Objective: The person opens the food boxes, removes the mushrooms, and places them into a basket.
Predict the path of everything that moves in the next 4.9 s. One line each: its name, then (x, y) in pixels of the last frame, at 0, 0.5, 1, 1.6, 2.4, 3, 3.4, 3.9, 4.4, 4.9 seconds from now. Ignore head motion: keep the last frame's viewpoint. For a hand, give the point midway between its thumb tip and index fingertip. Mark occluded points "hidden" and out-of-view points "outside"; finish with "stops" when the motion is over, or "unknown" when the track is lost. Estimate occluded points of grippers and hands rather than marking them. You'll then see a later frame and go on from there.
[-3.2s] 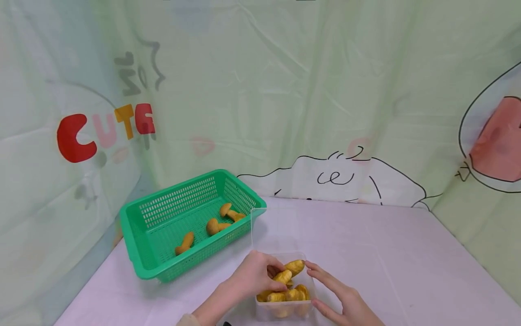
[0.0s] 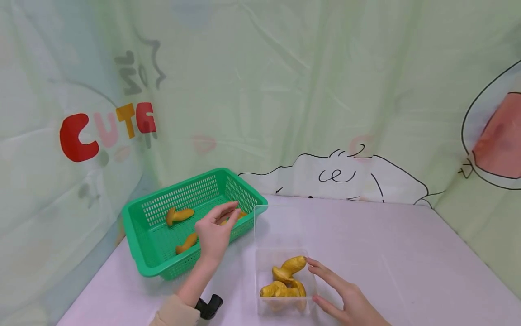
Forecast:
yellow-brown mushroom: (290, 268) (290, 268) (292, 267) (296, 272) (292, 267) (285, 250) (266, 228) (223, 200) (214, 220) (214, 220)
left hand: (253, 208) (286, 232) (304, 265) (307, 271) (304, 269) (297, 249) (276, 225) (234, 200) (229, 201) (242, 204)

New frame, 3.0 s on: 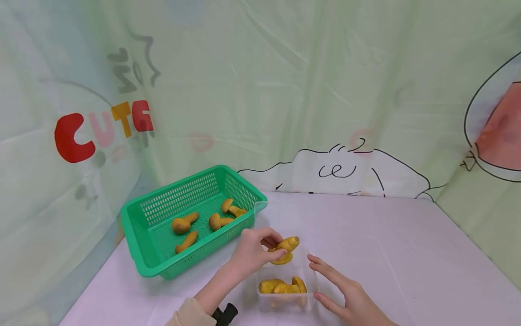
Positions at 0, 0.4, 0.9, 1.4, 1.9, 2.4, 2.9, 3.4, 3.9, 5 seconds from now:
yellow-brown mushroom: (284, 249) (265, 227) (220, 199) (208, 223) stops
left hand: (297, 246) (275, 223) (233, 198) (228, 199) (241, 202) (264, 216) (288, 241) (304, 273) (304, 284) (304, 279)

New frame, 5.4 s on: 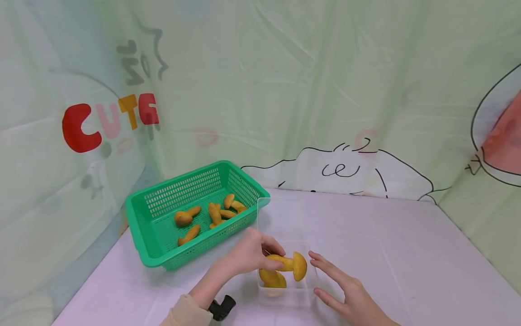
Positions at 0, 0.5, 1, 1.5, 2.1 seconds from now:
yellow-brown mushroom: (289, 264) (246, 211) (228, 202) (226, 204) (221, 214)
left hand: (296, 262) (255, 213) (237, 203) (240, 204) unknown

